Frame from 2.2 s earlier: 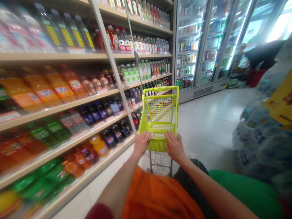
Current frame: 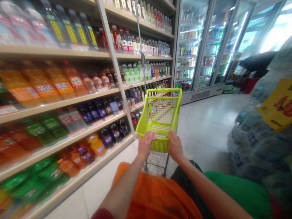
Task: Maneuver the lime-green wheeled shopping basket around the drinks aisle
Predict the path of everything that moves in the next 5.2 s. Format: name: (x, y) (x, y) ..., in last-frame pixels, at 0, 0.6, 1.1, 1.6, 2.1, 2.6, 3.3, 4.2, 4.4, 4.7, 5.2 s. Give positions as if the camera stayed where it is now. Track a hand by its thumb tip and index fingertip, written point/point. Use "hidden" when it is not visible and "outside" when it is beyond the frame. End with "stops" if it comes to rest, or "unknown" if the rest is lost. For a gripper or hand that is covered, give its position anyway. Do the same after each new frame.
small crumpled wipe: (153, 135) (150, 133) (144, 148) (136, 161) hidden hidden (136, 152) hidden hidden hidden hidden
left hand: (151, 139)/(155, 133) (147, 137)/(151, 131) (143, 142)/(144, 141) (140, 152)/(139, 153) (136, 156)/(139, 149) (135, 154)/(134, 147) (136, 146)/(138, 149) (144, 156)/(146, 148) (146, 159)/(148, 151) (153, 155)/(156, 147) (150, 154)/(154, 147)
right hand: (172, 144)/(168, 132) (172, 140)/(167, 130) (147, 153)/(144, 139) (139, 165)/(134, 152) (139, 151)/(133, 149) (141, 151)/(136, 148) (139, 152)/(133, 146) (151, 148)/(146, 145) (154, 154)/(150, 152) (161, 149)/(156, 144) (161, 149)/(156, 146)

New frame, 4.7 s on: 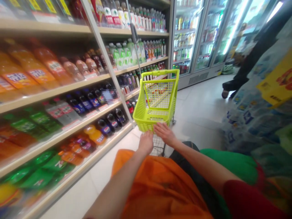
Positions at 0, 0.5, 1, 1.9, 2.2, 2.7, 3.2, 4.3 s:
lime-green wheeled shopping basket: (156, 106) (158, 105) (156, 107) (154, 110) (154, 110) (154, 110) (152, 111) (147, 117)
small crumpled wipe: hidden hidden hidden (174, 123) (164, 126) (173, 125) (178, 123) (158, 115)
left hand: (150, 140)/(153, 133) (148, 140)/(151, 133) (144, 123)/(145, 122) (152, 131)/(152, 129) (157, 130)/(156, 130) (167, 130)/(166, 126) (163, 121)/(160, 120) (145, 122)/(143, 111)
right hand: (158, 134)/(153, 130) (158, 134)/(153, 131) (162, 123)/(158, 117) (176, 124)/(171, 118) (165, 127)/(161, 123) (175, 126)/(170, 120) (181, 125)/(176, 118) (162, 114)/(160, 110)

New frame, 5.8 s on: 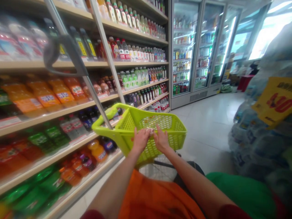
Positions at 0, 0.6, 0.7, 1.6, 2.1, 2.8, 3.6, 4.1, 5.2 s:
small crumpled wipe: (151, 131) (128, 129) (133, 130) (127, 128) (130, 133) (135, 133) (168, 132) (180, 131) (173, 131)
left hand: (149, 135)/(151, 130) (126, 131)/(127, 128) (133, 133)/(132, 129) (125, 132)/(129, 128) (129, 137)/(125, 126) (130, 139)/(127, 129) (138, 142)/(139, 131) (142, 145)/(144, 132) (135, 140)/(134, 128)
right hand: (154, 133)/(155, 125) (152, 138)/(152, 129) (150, 138)/(149, 130) (150, 139)/(148, 130) (130, 136)/(130, 128) (136, 135)/(134, 131) (171, 134)/(167, 130) (183, 134)/(179, 129) (176, 134)/(173, 129)

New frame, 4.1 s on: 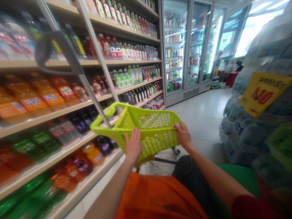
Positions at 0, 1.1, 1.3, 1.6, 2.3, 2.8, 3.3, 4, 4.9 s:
lime-green wheeled shopping basket: (143, 132) (144, 132) (147, 131) (153, 132) (151, 132) (148, 133) stops
small crumpled wipe: (175, 127) (169, 128) (175, 128) (174, 130) (136, 129) (126, 128) (127, 128) (139, 127) (159, 128)
left hand: (139, 144)/(140, 131) (131, 140)/(130, 128) (131, 139)/(130, 127) (135, 139)/(134, 128) (128, 140)/(128, 128) (117, 134)/(113, 123) (116, 136)/(116, 124) (128, 136)/(129, 126) (141, 139)/(142, 128)
right hand: (178, 130)/(174, 126) (172, 130)/(168, 126) (178, 130)/(174, 126) (174, 131)/(171, 126) (141, 133)/(137, 126) (132, 131)/(126, 125) (130, 130)/(126, 125) (143, 130)/(139, 125) (163, 131)/(158, 126)

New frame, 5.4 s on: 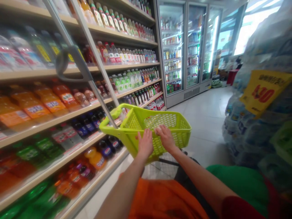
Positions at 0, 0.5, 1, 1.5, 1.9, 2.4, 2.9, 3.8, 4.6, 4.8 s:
small crumpled wipe: (157, 131) (161, 130) (179, 128) (173, 129) (173, 130) (167, 131) (162, 132) (173, 131) (163, 133) (141, 135)
left hand: (150, 142)/(151, 131) (156, 142)/(156, 131) (154, 141)/(153, 130) (149, 142)/(149, 130) (144, 142)/(145, 130) (144, 144)/(144, 131) (145, 144)/(145, 132) (135, 142)/(136, 130) (136, 145)/(136, 132) (124, 141)/(121, 130)
right hand: (163, 135)/(157, 130) (162, 134)/(160, 129) (179, 131)/(175, 127) (175, 132)/(171, 127) (176, 131)/(171, 127) (171, 133)/(167, 128) (166, 134)/(162, 129) (174, 132)/(173, 127) (166, 134)/(163, 130) (145, 134)/(140, 130)

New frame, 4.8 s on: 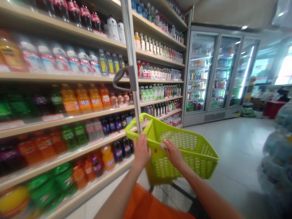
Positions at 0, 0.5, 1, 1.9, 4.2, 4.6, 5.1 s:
lime-green wheeled shopping basket: (171, 149) (163, 150) (164, 151) (164, 149) (169, 145) stops
small crumpled wipe: (163, 146) (127, 100) hidden hidden (142, 161) (144, 167) (140, 153)
left hand: (148, 147)/(146, 135) (139, 140)/(138, 130) (133, 120)/(134, 117) (133, 144)/(134, 133) unknown
right hand: (168, 146)/(163, 141) (133, 102)/(125, 96) (132, 124)/(126, 119) (140, 131)/(133, 130) (145, 158)/(139, 151) (143, 170)/(140, 157) (142, 153)/(138, 150)

